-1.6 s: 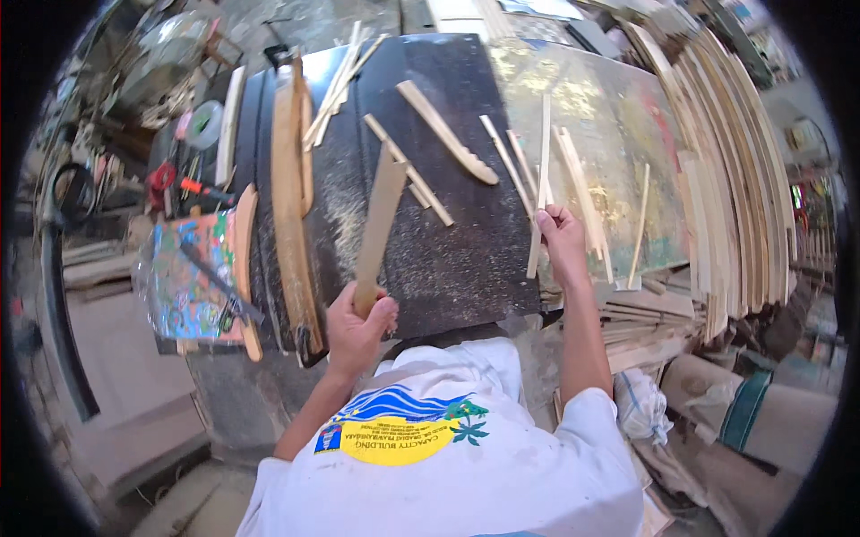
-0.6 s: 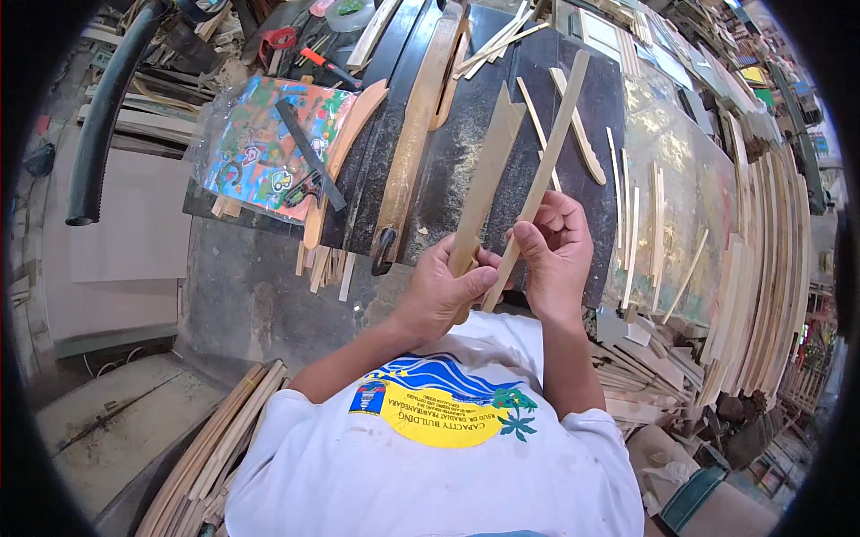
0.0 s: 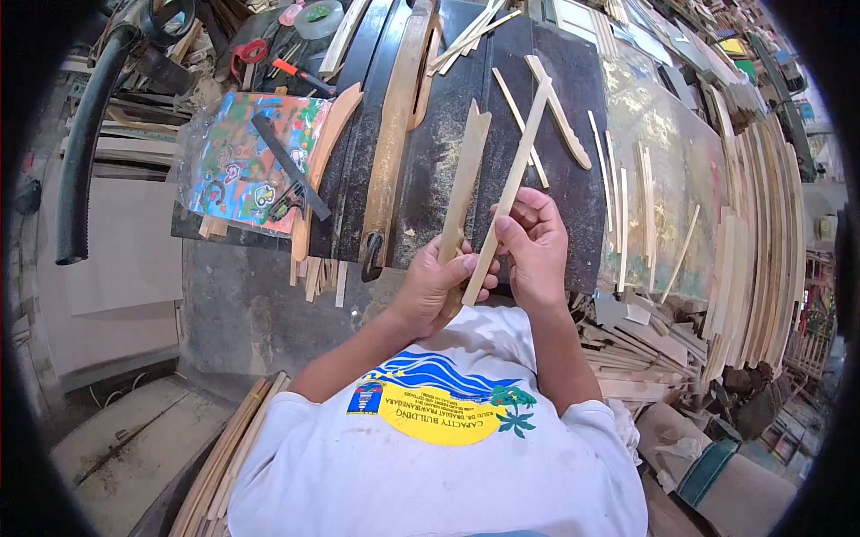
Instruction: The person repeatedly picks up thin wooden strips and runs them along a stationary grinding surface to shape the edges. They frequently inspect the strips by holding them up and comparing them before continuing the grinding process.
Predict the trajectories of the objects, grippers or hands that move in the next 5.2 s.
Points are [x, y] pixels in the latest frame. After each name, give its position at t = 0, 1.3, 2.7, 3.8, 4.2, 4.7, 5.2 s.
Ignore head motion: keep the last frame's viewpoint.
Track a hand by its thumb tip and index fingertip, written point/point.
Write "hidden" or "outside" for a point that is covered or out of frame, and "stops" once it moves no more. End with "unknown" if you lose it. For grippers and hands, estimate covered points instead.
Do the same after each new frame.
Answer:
notched wooden push stick: [464, 188] [347, 216] [367, 229] [358, 240] [353, 246] [389, 241] [393, 220]
thin wooden strip: [511, 191] [404, 173] [411, 154] [408, 160] [406, 156] [410, 152] [414, 129]
left hand: [473, 255]/[467, 246] [349, 280]/[355, 274] [354, 288]/[353, 267] [350, 300]/[343, 278] [347, 306]/[340, 284] [381, 318]/[373, 272] [392, 289]/[379, 247]
right hand: [497, 217]/[511, 195] [399, 193]/[405, 176] [409, 160]/[410, 155] [403, 170]/[412, 168] [409, 165]/[411, 163] [412, 148]/[413, 148] [410, 137]/[413, 136]

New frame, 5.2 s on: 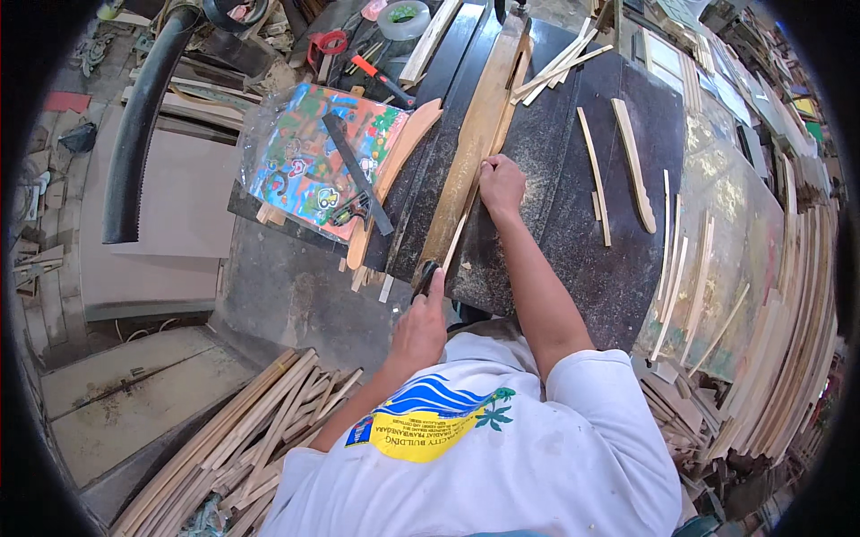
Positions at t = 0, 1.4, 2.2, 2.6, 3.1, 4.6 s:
notched wooden push stick: [453, 248] [459, 223] [465, 208] [473, 187] [482, 160] [501, 87]
curved wooden push stick with finger grooves: [633, 165] [617, 165] [529, 160] [529, 153] [529, 159] [548, 58]
thin wooden strip: [489, 156] [492, 138] [492, 129] [500, 111] [510, 91] [522, 40]
left hand: [438, 315]/[434, 272] [443, 284]/[441, 241] [450, 269]/[446, 228] [456, 242]/[455, 202] [467, 212]/[463, 177] [486, 116]/[485, 91]
right hand: [485, 164]/[487, 162] [599, 200]/[614, 200] [548, 208]/[548, 189] [547, 196]/[547, 179] [546, 205]/[547, 187] [552, 82]/[552, 80]

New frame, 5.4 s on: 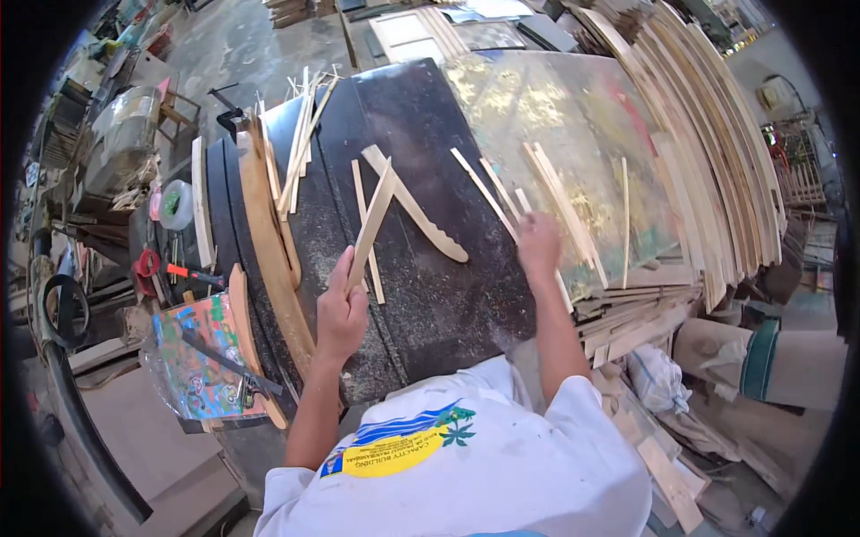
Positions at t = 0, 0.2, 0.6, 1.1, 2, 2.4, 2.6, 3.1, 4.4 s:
notched wooden push stick: [371, 228] [374, 253] [373, 270] [368, 289] [318, 342] [299, 368] [293, 375] [313, 377] [319, 354]
thin wooden strip: [559, 201] [561, 205] [549, 211] [403, 257] [316, 312] [319, 318] [314, 316] [305, 306] [275, 308]
left hand: [356, 289]/[347, 251] [360, 311]/[352, 272] [374, 330]/[367, 302] [395, 348]/[387, 325] [359, 384]/[352, 376] [334, 401]/[332, 395] [328, 407]/[327, 402] [334, 422]/[322, 408] [346, 402]/[321, 374]
right hand: [522, 221]/[526, 218] [570, 232]/[576, 231] [554, 229]/[558, 228] [416, 305]/[405, 303] [335, 346]/[333, 323] [331, 336]/[328, 318] [330, 336]/[325, 316] [320, 320]/[319, 311] [417, 224]/[427, 198]

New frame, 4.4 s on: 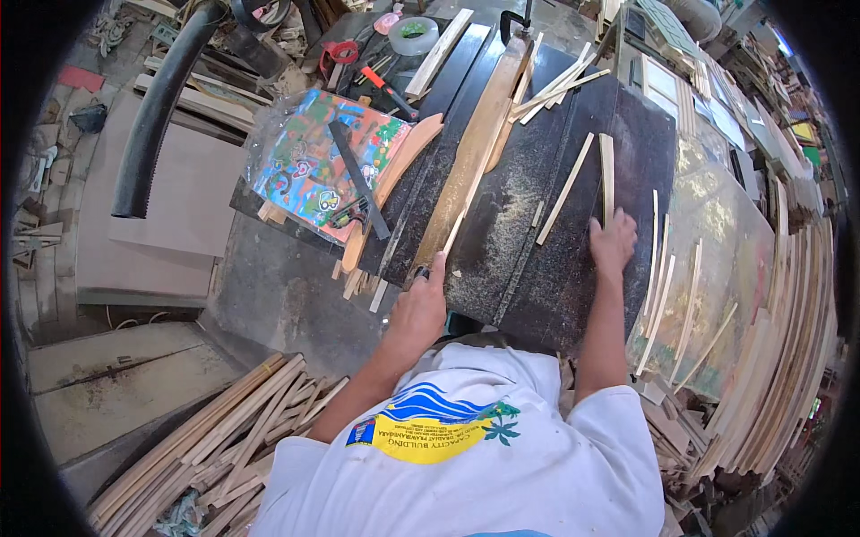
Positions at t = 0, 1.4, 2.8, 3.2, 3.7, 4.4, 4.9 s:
notched wooden push stick: [451, 238] [482, 167] [532, 71] [583, 173] [574, 197] [485, 199] [459, 212]
curved wooden push stick with finger grooves: [607, 188] [526, 169] [579, 135] [595, 191] stops
thin wooden strip: [481, 165] [512, 112] [556, 47] hidden hidden hidden hidden
thin wooden strip: hidden hidden [696, 290] [692, 291] [681, 256] [529, 193] [489, 203]
left hand: [433, 295]/[435, 255] [466, 217]/[466, 185] [511, 109]/[515, 80] [547, 202]/[559, 171] [555, 251]/[555, 230] [488, 275]/[477, 248] [461, 274]/[455, 257]
right hand: [595, 216]/[615, 206] [543, 218]/[544, 199] [572, 167]/[581, 170] [677, 310]/[682, 314] [660, 275]/[657, 274] [525, 223]/[513, 214] [491, 222]/[489, 216]

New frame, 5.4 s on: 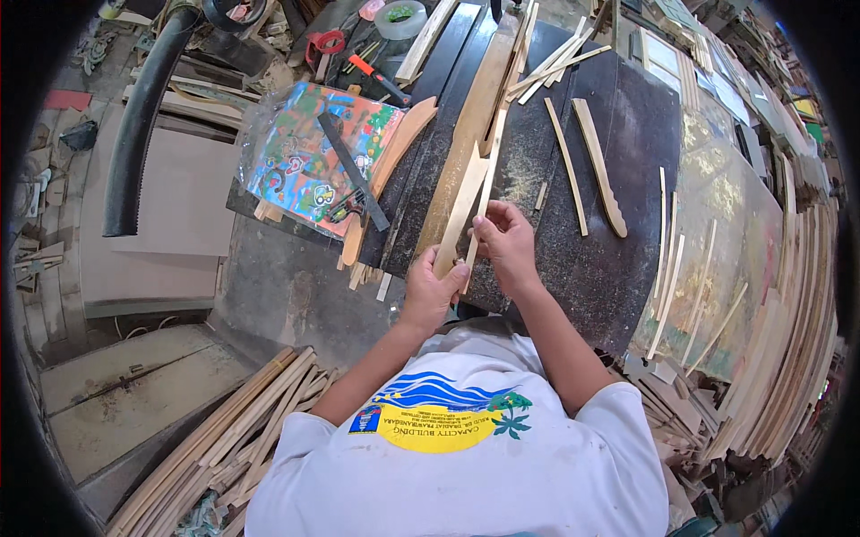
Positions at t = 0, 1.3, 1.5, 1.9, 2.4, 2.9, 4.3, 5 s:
notched wooden push stick: [462, 208] [440, 259] [444, 251] [449, 235] [459, 210] [461, 204] [480, 148] [486, 132]
curved wooden push stick with finger grooves: [599, 168] [599, 168] [599, 168] [599, 168] [599, 168] [593, 152] [525, 145] [538, 95]
thin wooden strip: [485, 196] [475, 166] [478, 159] [480, 146] [488, 127] [493, 130] [514, 81] [515, 67]
left hand: [461, 262]/[457, 255] [424, 325]/[421, 284] [429, 319]/[424, 276] [436, 300]/[431, 259] [445, 271]/[440, 232] [445, 263]/[442, 225] [468, 194]/[466, 166] [471, 179]/[468, 151]
right hand: [477, 217]/[481, 205] [475, 176]/[479, 165] [476, 170]/[480, 164] [473, 176]/[475, 178] [478, 155]/[481, 155] [596, 194]/[608, 184] [543, 187]/[543, 173] [554, 125]/[554, 120]

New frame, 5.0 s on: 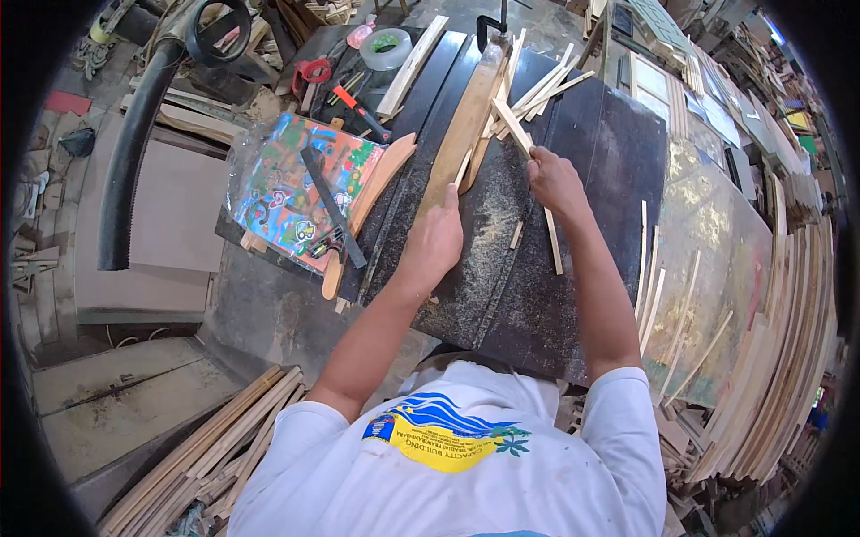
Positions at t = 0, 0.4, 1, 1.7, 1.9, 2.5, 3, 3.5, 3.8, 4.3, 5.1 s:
notched wooden push stick: [462, 170] [472, 141] [528, 66] [560, 222] [541, 222] [460, 251] [437, 255] [423, 264] [418, 263] [395, 263] [416, 291]
curved wooden push stick with finger grooves: [516, 132] [521, 107] [569, 151] [579, 209] stops
thin wooden strip: [492, 105] [505, 82] [555, 50] hidden hidden hidden hidden hidden hidden hidden hidden
thin wooden strip: [687, 309] [687, 309] [687, 309] [674, 270] [630, 246] [497, 254] [468, 253] [452, 252] [451, 251] [441, 232] [456, 196]
left hand: [446, 218]/[445, 189] [455, 184]/[455, 156] [502, 108]/[507, 74] [528, 275]/[532, 243] [525, 286]/[524, 265] [462, 326]/[457, 294] [448, 326]/[435, 294] [434, 317]/[425, 297] [428, 316]/[420, 298] [401, 315]/[397, 300] [392, 356]/[393, 315]
right hand: [533, 161]/[534, 156] [533, 134]/[536, 130] [562, 181]/[570, 183] [659, 286]/[656, 284] [612, 263]/[605, 258] [493, 273]/[486, 255] [462, 272]/[465, 258] [445, 271]/[451, 262] [442, 269]/[452, 257] [440, 247]/[449, 229] [455, 211]/[458, 198]

